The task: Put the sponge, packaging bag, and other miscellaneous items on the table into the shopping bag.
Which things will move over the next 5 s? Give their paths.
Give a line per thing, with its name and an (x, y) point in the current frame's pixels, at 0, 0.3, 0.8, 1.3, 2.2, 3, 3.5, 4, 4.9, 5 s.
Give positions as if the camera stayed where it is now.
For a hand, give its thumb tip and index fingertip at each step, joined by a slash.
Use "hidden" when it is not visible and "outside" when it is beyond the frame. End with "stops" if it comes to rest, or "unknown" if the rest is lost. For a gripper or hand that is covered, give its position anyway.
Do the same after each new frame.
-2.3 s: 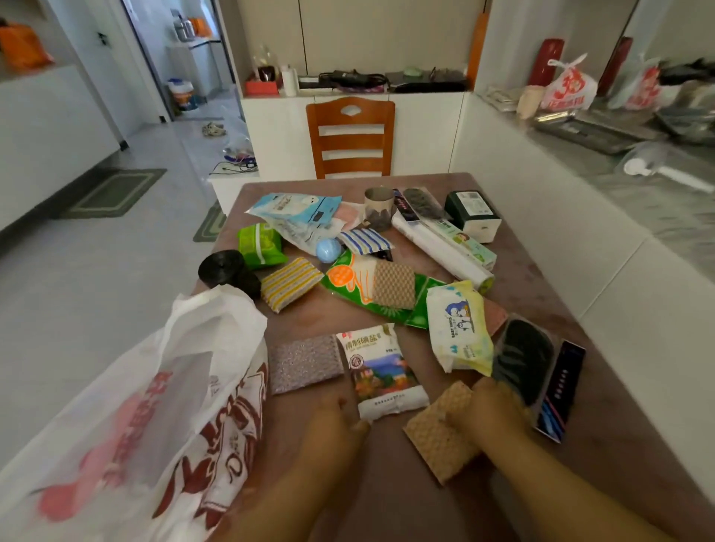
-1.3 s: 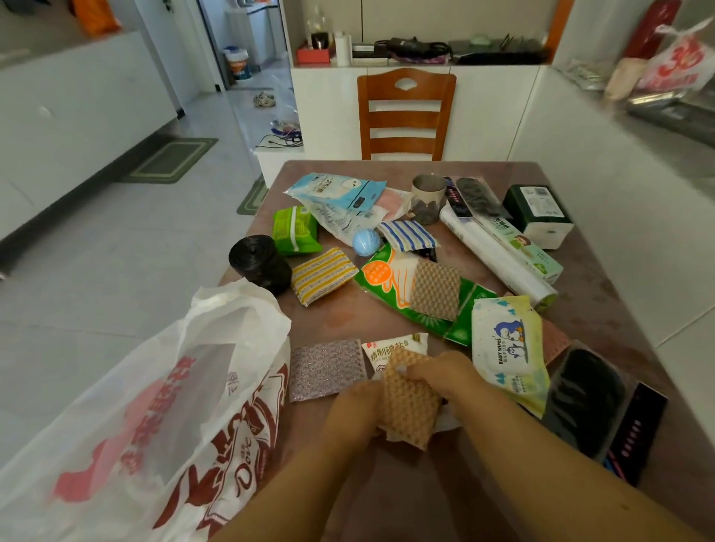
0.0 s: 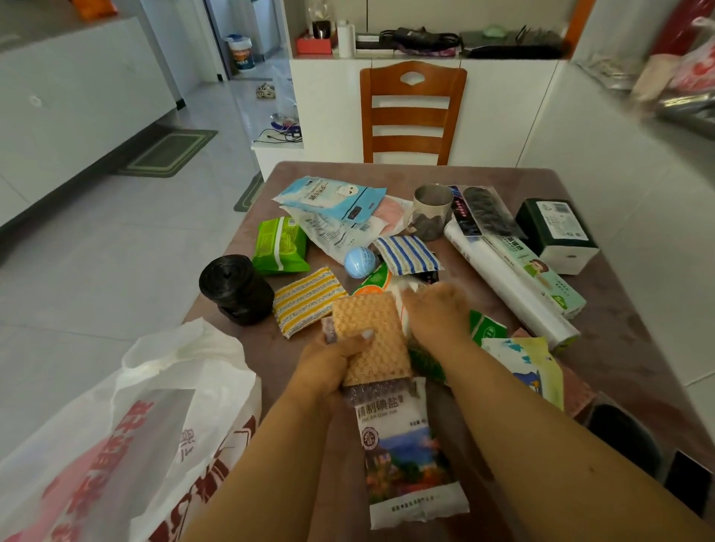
white Dove shopping bag: (145, 447) (145, 447) (145, 447) (145, 447) (145, 447) (145, 447) outside (223, 474) (247, 479) (246, 479)
orange woven sponge: (372, 338) (353, 342) (323, 344) (298, 332) hidden outside hidden hidden hidden hidden
purple-grey glitter sponge: (366, 390) (358, 389) (343, 398) (291, 351) hidden outside hidden hidden hidden hidden
brown woven sponge: hidden (419, 333) (370, 350) (348, 352) (386, 452) outside outside (232, 415) stops
yellow striped sponge: (308, 301) (308, 301) (308, 301) (309, 297) (355, 389) (130, 508) outside (137, 511) stops
white printed salt packet: (407, 453) (407, 453) (407, 453) (407, 453) (407, 453) (407, 453) (407, 453) (407, 453) (382, 448) (313, 467)
left hand: (377, 338)/(365, 331) (348, 330)/(344, 337) (331, 340)/(324, 349) (336, 346)/(322, 349) (298, 361)/(366, 368) outside outside outside outside outside
right hand: (401, 283)/(428, 296) (421, 319)/(454, 308) (401, 295)/(398, 291) (341, 277)/(361, 286) (384, 388)/(383, 395) (123, 489)/(129, 478) outside/(110, 504) (230, 359)/(279, 358) (368, 394)/(383, 398) (292, 412)/(302, 416)

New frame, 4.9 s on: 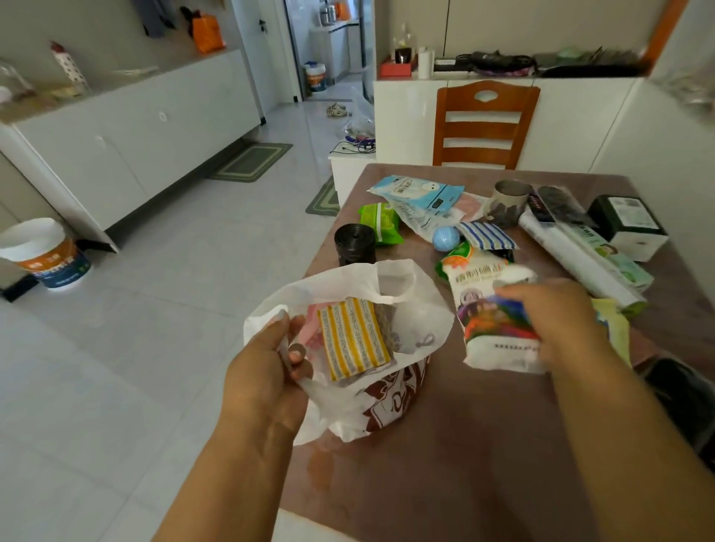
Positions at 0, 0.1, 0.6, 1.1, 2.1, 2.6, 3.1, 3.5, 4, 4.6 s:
white Dove shopping bag: (357, 386) (357, 385) (357, 370) (360, 373) (356, 379) (426, 381) (398, 391) (405, 398) (469, 385) (449, 391)
white printed salt packet: (497, 315) (463, 305) (324, 343) stops
yellow wet wipes pack: (611, 324) (611, 324) (577, 314) (532, 345) (482, 316) stops
left hand: (292, 314)/(294, 316) (288, 318)/(291, 317) (304, 309)/(308, 313) (303, 318)/(306, 318) (252, 294)/(238, 294) (410, 232)/(410, 215) (354, 263)/(362, 259) (377, 335)/(338, 314) (417, 297)/(392, 272) (459, 363)/(469, 303)
right hand: (485, 286)/(495, 293) (444, 282)/(451, 284) (557, 312)/(600, 310) (514, 333)/(554, 336) (428, 280)/(440, 284) (568, 290)/(577, 304) (438, 341)/(440, 316) (449, 307)/(474, 298) (540, 291)/(562, 281) (536, 369)/(546, 309)

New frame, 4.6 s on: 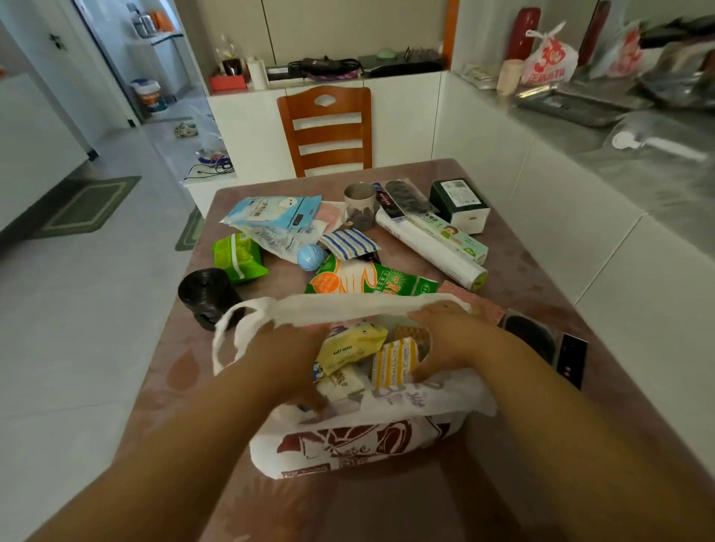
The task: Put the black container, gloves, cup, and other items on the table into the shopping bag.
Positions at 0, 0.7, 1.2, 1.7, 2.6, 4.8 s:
white Dove shopping bag: (357, 408) (404, 394) (390, 387) (367, 393) (378, 375) (291, 286)
packaged black eye mask: (545, 349) (535, 361) (523, 366) (474, 317) (388, 260) (325, 282)
pink woven sponge: (475, 302) (475, 302) (475, 302) (447, 291) (352, 251) hidden
green rubber gloves packet: (369, 280) (369, 280) (369, 280) (369, 280) (338, 260) (299, 317)
light blue ball: (312, 257) (312, 257) (312, 257) (312, 257) (312, 257) (344, 254)
left hand: (335, 405)/(334, 331) (444, 295)/(439, 296) (335, 319)/(329, 272) (259, 380)/(237, 315) (261, 272)/(271, 277) (229, 234)/(234, 260)
right hand: (409, 379)/(408, 310) (503, 349)/(568, 355) (504, 346)/(539, 346) (462, 293)/(474, 290) (379, 268)/(378, 242) (320, 251)/(353, 238)

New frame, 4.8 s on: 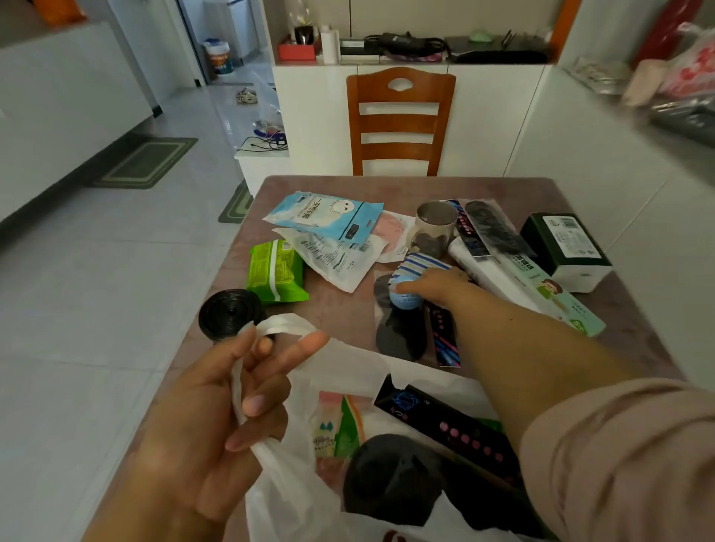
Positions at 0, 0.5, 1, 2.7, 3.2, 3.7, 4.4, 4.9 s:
white Dove shopping bag: (357, 447) (364, 433) (350, 439) (383, 515) (343, 446) (349, 444) outside outside
light blue ball: (404, 292) (413, 286) (385, 284) hidden hidden hidden hidden hidden
blue striped sponge: (421, 268) (403, 302) (388, 305) (364, 310) (376, 303) (384, 297) (380, 422) (376, 451)
packaged black eye mask: (413, 330) (413, 330) (413, 330) (413, 330) (408, 334) (405, 336) (398, 368) (443, 429)
left hand: (265, 347)/(269, 357) (269, 320)/(272, 345) (264, 330)/(268, 348) (251, 317)/(289, 329) (267, 311)/(302, 327) (249, 334)/(287, 326) (204, 329)/(248, 358) (191, 360)/(246, 366)
right hand: (378, 289)/(418, 270) (394, 300)/(423, 279) (368, 269)/(378, 274) (381, 269)/(391, 273) unknown

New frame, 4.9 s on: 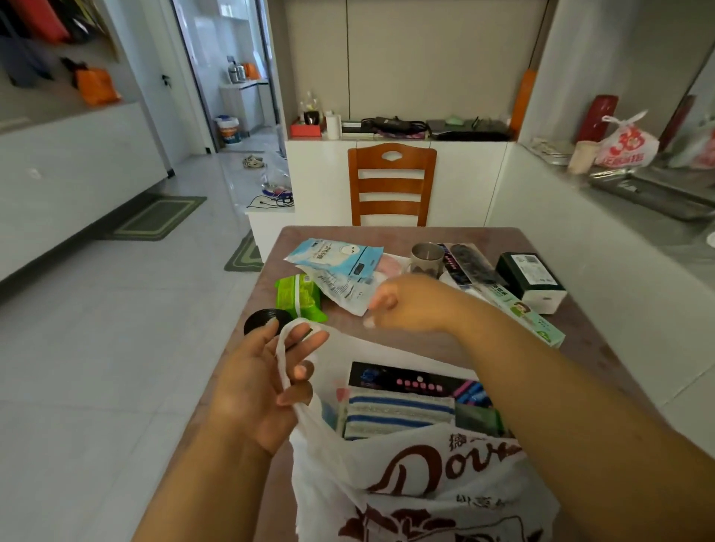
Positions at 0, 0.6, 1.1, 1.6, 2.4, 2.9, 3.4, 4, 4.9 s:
white Dove shopping bag: (419, 464) (342, 423) (388, 430) (421, 473) (439, 444) (440, 419) (442, 396) (435, 469) outside
black trash bag roll: (266, 323) (270, 336) (340, 317) (363, 400) (352, 383) stops
packaged black eye mask: (467, 264) (467, 264) (467, 264) (467, 264) (467, 264) (475, 266) (485, 269) (411, 370) hidden
left hand: (282, 325)/(314, 330) (268, 330)/(300, 335) (282, 325)/(311, 330) (307, 296)/(333, 309) (342, 264)/(362, 277) unknown
right hand: (368, 321)/(366, 310) (279, 343)/(254, 329) (328, 315)/(333, 294) (358, 384)/(365, 358) (461, 267)/(461, 291) unknown

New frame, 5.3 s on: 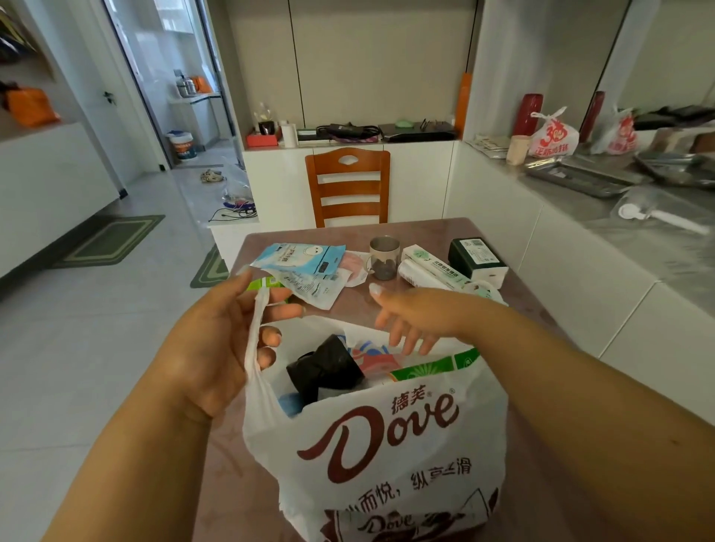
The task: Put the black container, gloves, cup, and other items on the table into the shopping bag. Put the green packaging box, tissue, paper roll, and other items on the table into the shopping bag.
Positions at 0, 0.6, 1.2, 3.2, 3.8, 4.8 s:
white Dove shopping bag: (380, 441) (362, 344) (378, 349) (331, 332) (385, 401) (385, 418)
grey patterned mug: (384, 257) (382, 253) (381, 266) (373, 353) stops
green wet wipes pack: (266, 284) (266, 284) (266, 284) (277, 293) (343, 243) (351, 367)
left hand: (252, 272)/(299, 296) (252, 268)/(291, 281) (266, 259)/(304, 264) (258, 257)/(303, 263) (263, 256)/(301, 265) (237, 246)/(287, 258)
right hand: (370, 292)/(374, 328) (383, 255)/(389, 266) (376, 246)/(385, 256) (306, 298)/(306, 299) (360, 204)/(356, 205) (432, 332)/(453, 317)

